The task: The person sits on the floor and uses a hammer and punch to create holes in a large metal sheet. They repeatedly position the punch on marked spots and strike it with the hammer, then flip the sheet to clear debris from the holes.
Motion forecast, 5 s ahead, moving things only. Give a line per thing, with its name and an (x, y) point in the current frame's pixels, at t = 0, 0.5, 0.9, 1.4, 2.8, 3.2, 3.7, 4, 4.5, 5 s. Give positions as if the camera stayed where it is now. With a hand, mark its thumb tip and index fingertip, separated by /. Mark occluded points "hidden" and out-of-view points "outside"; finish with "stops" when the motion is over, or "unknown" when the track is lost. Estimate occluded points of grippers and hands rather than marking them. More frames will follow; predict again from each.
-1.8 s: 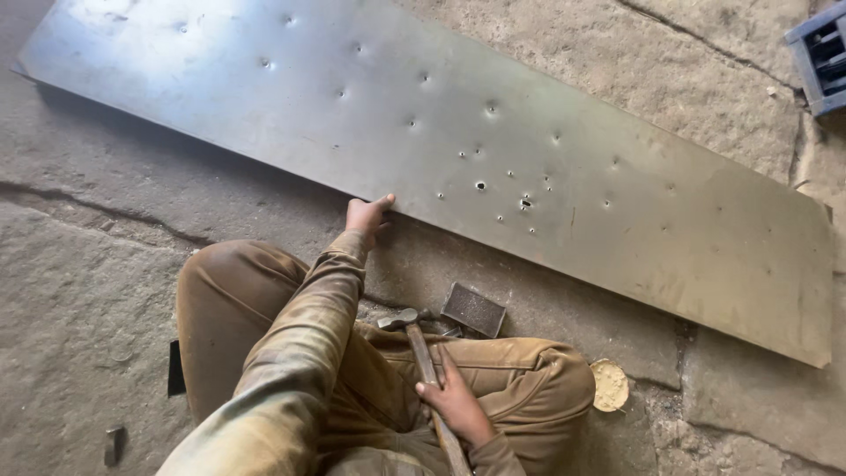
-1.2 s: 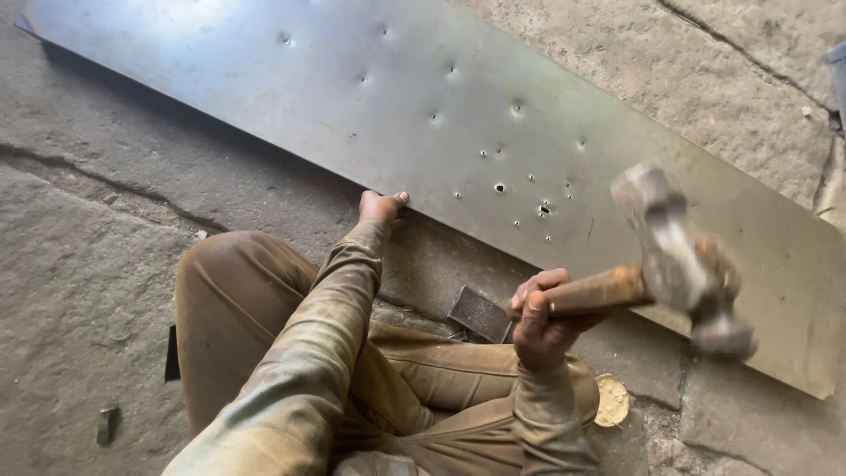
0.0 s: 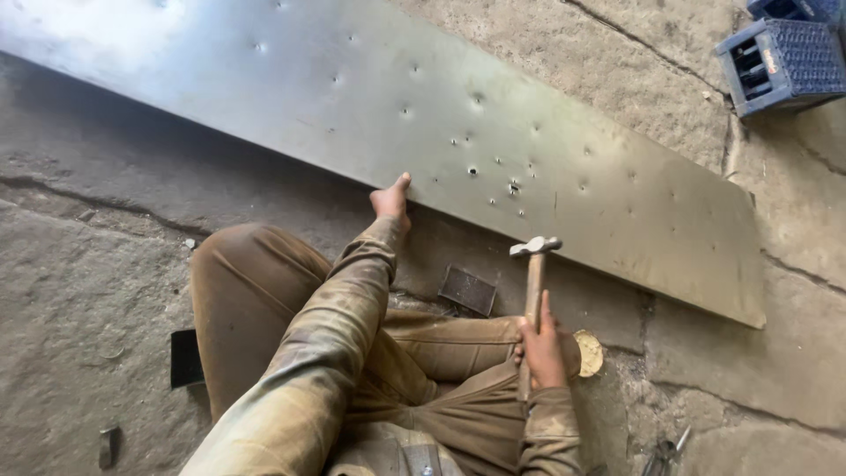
ball-peen hammer with wooden handle: (534, 291) (498, 280) (659, 213) (537, 177) (516, 253) (553, 221) (476, 213) (494, 244) (703, 245) (539, 166)
large dented metal sheet: (436, 136) (393, 127) (391, 125) (386, 120) (364, 106) (361, 108) (361, 110) (353, 123) stops
left hand: (403, 172)/(393, 181) (365, 172)/(342, 176) (362, 175)/(340, 182) (361, 173)/(339, 181) (386, 179)/(363, 186) (384, 179)/(358, 188) (391, 184)/(364, 191) (409, 202)/(368, 212) (413, 211)/(382, 217) (412, 206)/(380, 213)
right hand: (521, 319)/(546, 291) (491, 310)/(511, 278) (548, 259)/(558, 245) (501, 235)/(535, 202) (507, 299)/(536, 260) (507, 238)/(521, 215) (473, 261)/(492, 225) (484, 286)/(509, 248) (555, 254)/(550, 248) (511, 237)/(538, 206)

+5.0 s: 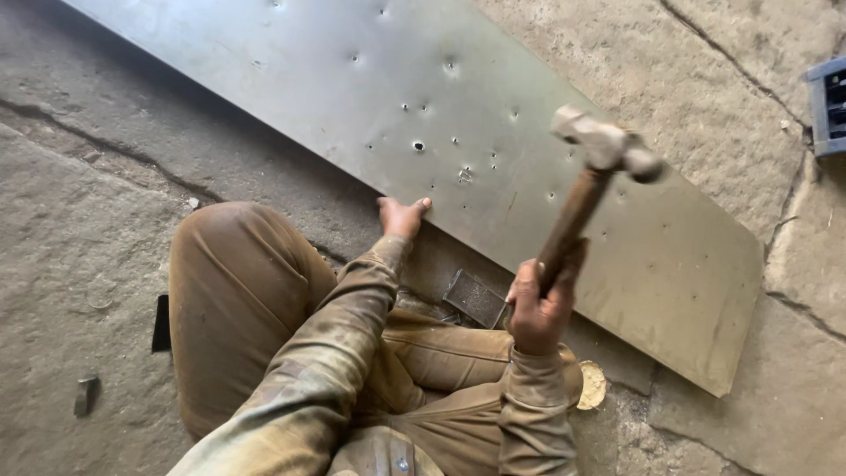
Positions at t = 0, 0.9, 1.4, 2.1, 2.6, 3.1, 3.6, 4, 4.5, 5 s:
ball-peen hammer with wooden handle: (579, 205) (509, 221) (513, 221) (726, 398) (557, 211) (525, 205) (514, 222) (527, 215) (484, 226) (499, 203)
large dented metal sheet: (389, 99) (397, 115) stops
right hand: (526, 277)/(566, 249) (496, 273)/(531, 237) (490, 278)/(521, 245) (537, 285)/(561, 266) (518, 275)/(567, 242) (498, 263)/(533, 227) (490, 267)/(524, 235) (497, 272)/(535, 241) (481, 273)/(508, 239) (485, 264)/(511, 226)

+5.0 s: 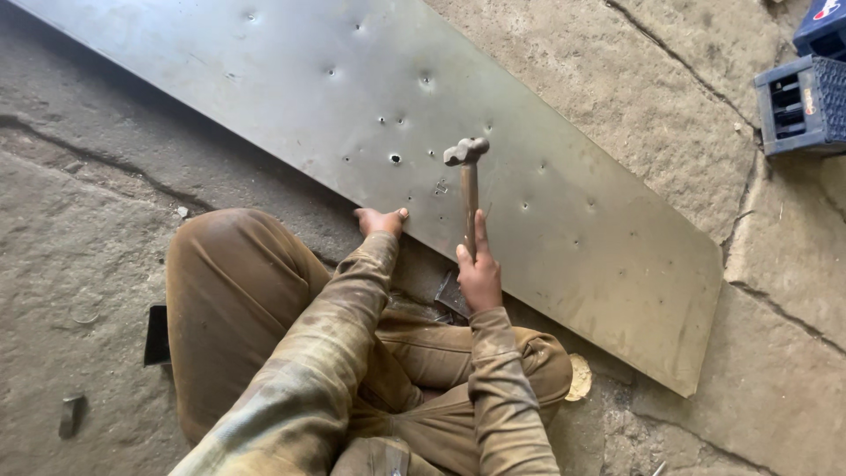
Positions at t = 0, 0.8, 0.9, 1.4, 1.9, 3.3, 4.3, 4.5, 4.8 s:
ball-peen hammer with wooden handle: (471, 196) (462, 221) (473, 217) (488, 284) (612, 205) (449, 205) (404, 340) stops
large dented metal sheet: (365, 111) (366, 112) (366, 112) (394, 137) (398, 130) (399, 132) (383, 129) (397, 142) (401, 150)
left hand: (404, 211)/(362, 213) (407, 209)/(371, 210) (391, 195)/(363, 206) (388, 195)/(368, 210) (402, 201)/(374, 207) (403, 206)/(373, 212) (287, 147)/(267, 169) (278, 146)/(249, 178) (301, 147)/(279, 165)
right hand: (459, 255)/(482, 217) (455, 254)/(479, 221) (461, 258)/(485, 226) (467, 319)/(493, 291) (502, 262)/(513, 253) (450, 250)/(479, 215) (472, 291)/(461, 288) (487, 272)/(467, 268) (487, 279)/(480, 273)

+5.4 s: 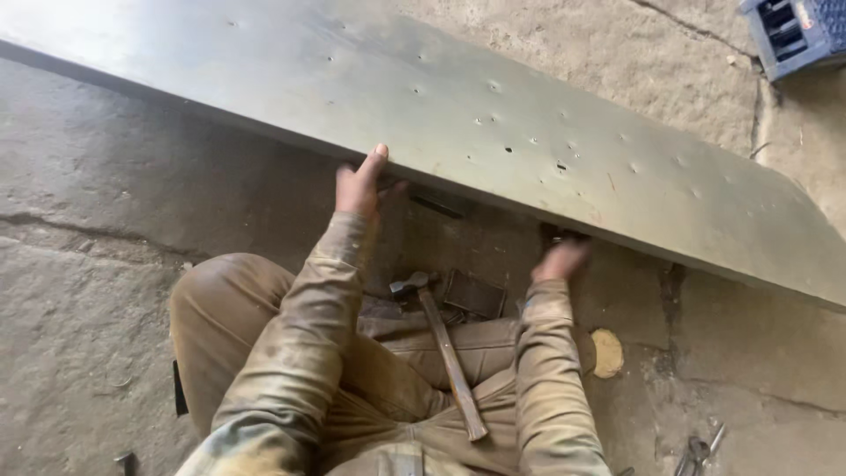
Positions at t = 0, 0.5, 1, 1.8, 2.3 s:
ball-peen hammer with wooden handle: (440, 337) (440, 337) (437, 318) (479, 214) (522, 106)
large dented metal sheet: (456, 119) (455, 73) (432, 141) (420, 145) (422, 140)
left hand: (376, 138)/(372, 145) (378, 106)/(373, 100) (336, 169)/(351, 198) (333, 177)/(338, 209) (341, 175)/(341, 210)
right hand: (558, 217)/(565, 206) (441, 174)/(443, 154) (437, 336)/(447, 297) (474, 262)/(494, 225) (508, 185)/(558, 131)

